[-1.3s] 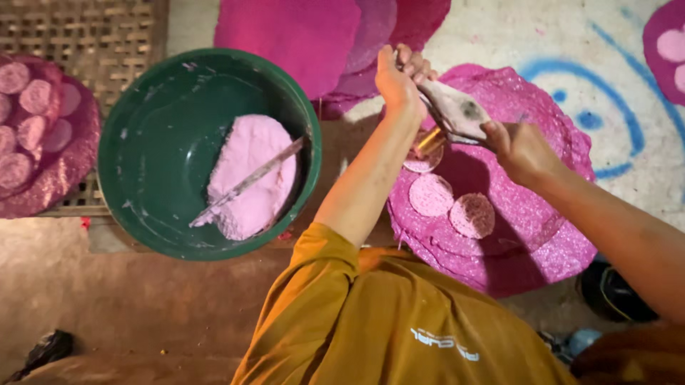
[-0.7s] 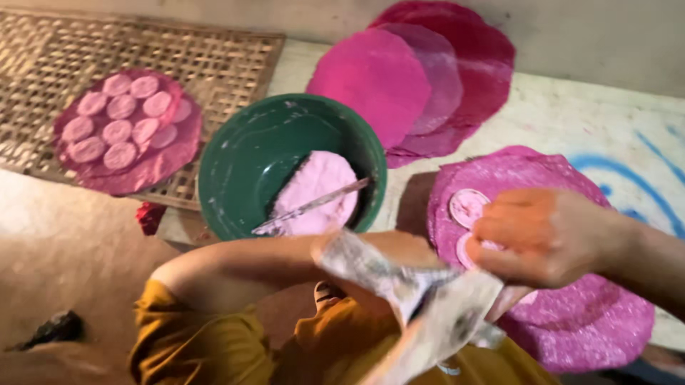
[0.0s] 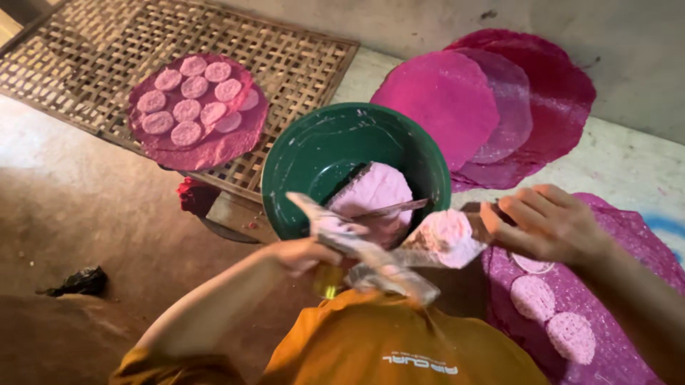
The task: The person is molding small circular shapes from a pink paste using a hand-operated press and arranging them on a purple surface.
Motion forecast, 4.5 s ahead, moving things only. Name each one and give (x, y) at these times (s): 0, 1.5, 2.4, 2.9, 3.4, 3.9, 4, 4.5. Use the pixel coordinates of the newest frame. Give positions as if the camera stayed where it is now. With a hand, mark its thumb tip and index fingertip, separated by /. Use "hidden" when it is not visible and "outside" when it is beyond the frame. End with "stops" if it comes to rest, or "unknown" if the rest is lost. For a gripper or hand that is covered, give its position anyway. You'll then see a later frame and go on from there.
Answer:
wooden hand press with brass nozzle: (387, 257) (364, 223) (366, 219) (421, 237) (436, 244) (425, 245) (405, 224) (362, 207)
pale plastic ring mold: (533, 260) (533, 260) (533, 260) (533, 260) (533, 260) (533, 260) (533, 260) (580, 245)
left hand: (342, 264)/(370, 234) (335, 256)/(356, 235) (352, 247)/(359, 235) (403, 268)/(411, 255) (419, 276)/(430, 262) (412, 270)/(419, 258) (398, 259)/(400, 245) (367, 242)/(367, 228)
right hand: (494, 215)/(492, 211) (436, 278)/(439, 266) (467, 279)/(453, 241) (518, 279)/(503, 263) (550, 288)/(528, 281) (559, 293)/(572, 263) (559, 272)/(585, 231) (539, 262)/(617, 226)

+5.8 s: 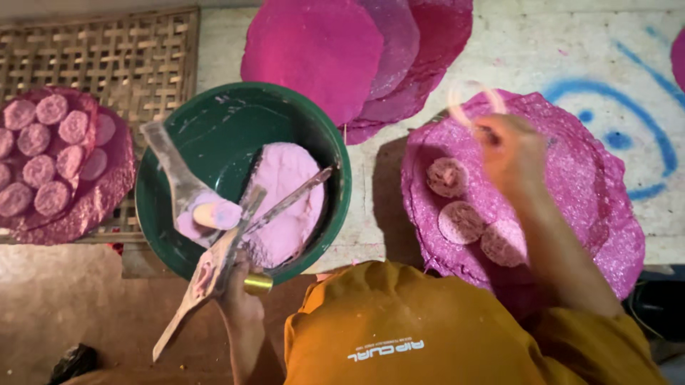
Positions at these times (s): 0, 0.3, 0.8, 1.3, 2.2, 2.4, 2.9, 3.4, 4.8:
wooden hand press with brass nozzle: (211, 237) (231, 218) (312, 248) (279, 272) (216, 234) (201, 237) (255, 237) (272, 243) (198, 212)
pale plastic ring mold: (476, 107) (520, 157) stops
flat wooden spatula: (287, 202) (287, 202) (287, 202) (287, 202) (287, 202) (342, 195) (384, 153) (400, 140) (388, 200)
small pink paste round: (447, 176) (449, 172) (453, 159) hidden hidden hidden hidden hidden hidden
left hand: (243, 263)/(236, 252) (267, 239)/(255, 226) (298, 252)/(264, 222) (254, 274)/(226, 247) (251, 256)/(249, 225) (248, 256)/(242, 225) (259, 235)/(232, 210) (260, 239)/(223, 224) (177, 221)/(173, 191)
right hand: (474, 130)/(476, 118) (453, 180)/(474, 144) (471, 141)/(462, 142) (278, 239)/(266, 232) (452, 142)/(455, 127) (392, 168)/(376, 163) (325, 221)/(317, 207) (334, 195)/(329, 181) (393, 212)/(365, 218)

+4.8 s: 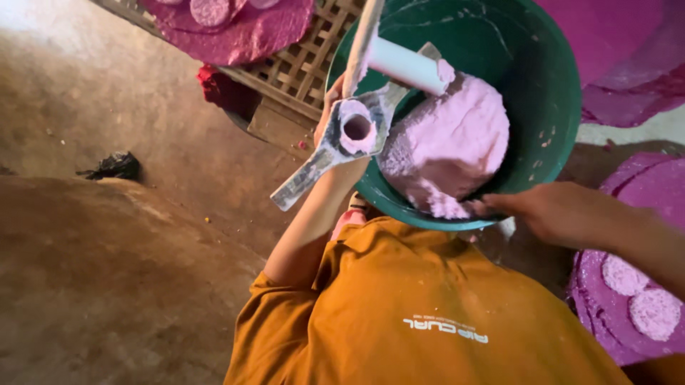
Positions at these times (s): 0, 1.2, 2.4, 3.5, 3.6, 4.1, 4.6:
wooden hand press with brass nozzle: (364, 102) (427, 136) (421, 127) (399, 35) (387, 9) (586, 296) outside
flat wooden spatula: (471, 205) (572, 167) (553, 169) (421, 161) (423, 168) (365, 176) (365, 176)
left hand: (348, 97)/(352, 70) (432, 148)/(441, 130) (428, 142)/(423, 96) (391, 48)/(390, 25) (388, 60)/(390, 44) (503, 296)/(525, 285) outside/(627, 384)
right hand: (519, 211)/(483, 202) (466, 171)/(467, 160) (454, 159)/(454, 150) (434, 196)/(434, 174) (431, 206)/(428, 176) outside outside

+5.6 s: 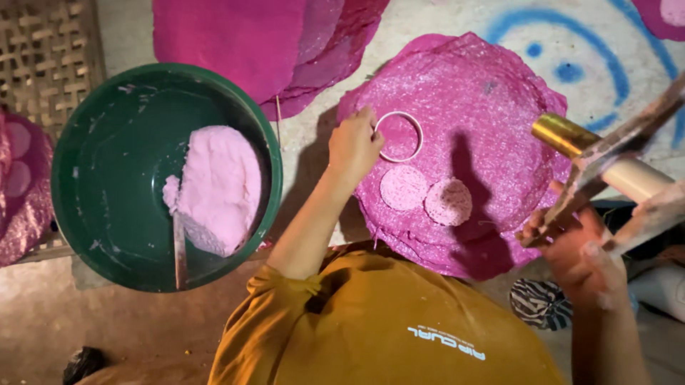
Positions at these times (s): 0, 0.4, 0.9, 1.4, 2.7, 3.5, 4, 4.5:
wooden hand press with brass nozzle: (605, 171) (473, 151) (424, 106) (421, 113) (424, 91) (545, 149) (568, 175) (564, 184)
pale plastic ring mold: (398, 136) (395, 141) (395, 141) (395, 141) (395, 141) (401, 142) (400, 147) (399, 154)
glossy purple round plastic sheet: (460, 144) (460, 144) (460, 144) (460, 144) (460, 144) (460, 144) (460, 144) (456, 164)
left hand: (381, 133)/(372, 127) (362, 89)/(397, 76) (324, 44)/(342, 53) (329, 63)/(350, 69) (345, 25)/(375, 22) (396, 149)/(402, 135) (391, 173)/(407, 145) (389, 178)/(402, 113)
right hand: (584, 247)/(552, 191) (511, 185)/(467, 198) (472, 118)/(479, 160) (459, 123)/(484, 164) (469, 111)/(473, 144) (571, 200)/(516, 162) (583, 229)/(540, 181) (581, 239)/(539, 191)

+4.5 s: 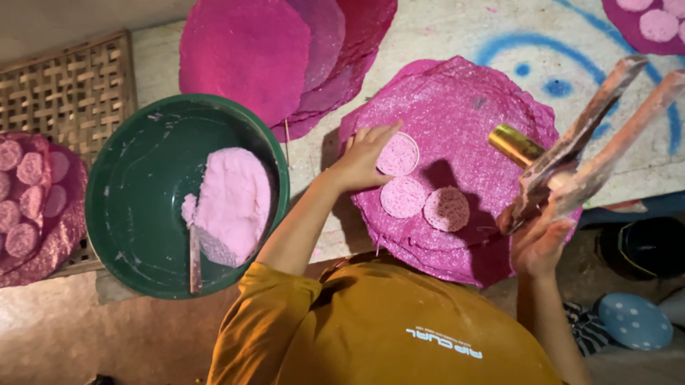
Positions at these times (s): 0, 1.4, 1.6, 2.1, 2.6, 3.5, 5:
wooden hand press with brass nozzle: (557, 176) (487, 142) (427, 159) (408, 121) (421, 113) (433, 126) (394, 200)
pale plastic ring mold: (396, 154) (370, 143) stops
left hand: (391, 182)/(400, 120) (385, 155)/(372, 114) (368, 85)/(386, 80) (337, 68)/(346, 83) (355, 59)/(361, 74) (439, 175)/(446, 137) (362, 241)/(368, 225)
right hand: (576, 228)/(535, 187) (514, 184)/(473, 185) (472, 164)/(453, 194) (441, 126)/(455, 160) (448, 122)/(456, 129) (488, 170)/(498, 140) (444, 236)/(443, 247)

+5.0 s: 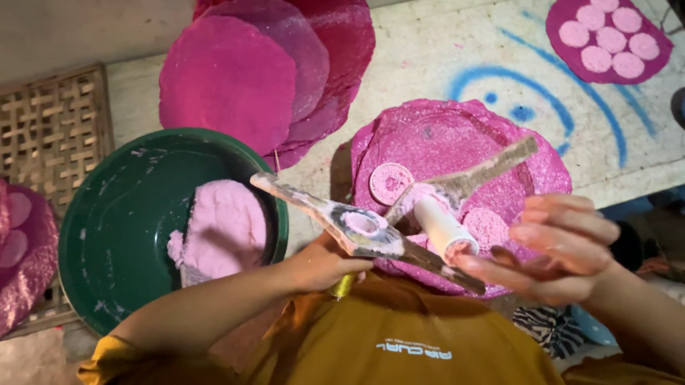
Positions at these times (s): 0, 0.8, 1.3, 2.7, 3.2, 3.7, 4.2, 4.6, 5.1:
wooden hand press with brass nozzle: (396, 222) (368, 208) (293, 205) (137, 291) (159, 290) (183, 215) (170, 234) (215, 198) (245, 190)
pale plastic ring mold: (391, 183) (391, 183) (391, 173) (413, 139) stops
thin wooden skewer: (276, 160) (276, 160) hidden hidden hidden hidden (332, 106) (328, 189) (372, 208)
small pink paste round: (391, 183) (391, 183) (391, 183) (275, 183) (262, 229) (262, 229) (262, 229) hidden hidden
left hand: (369, 265)/(372, 249) (349, 248)/(354, 238) (302, 244)/(291, 216) (189, 303)/(166, 299) (192, 302)/(172, 291) (214, 234)/(214, 225) (201, 249)/(190, 239) (250, 221)/(250, 205) (273, 223)/(268, 202)
right hand: (467, 256)/(473, 267) (476, 217)/(445, 225) (383, 201)/(398, 141) (314, 172)/(302, 166) (294, 119)/(291, 115) (298, 123)/(306, 121) (351, 112)/(348, 113) (359, 195)/(344, 194) (410, 220)/(396, 217)

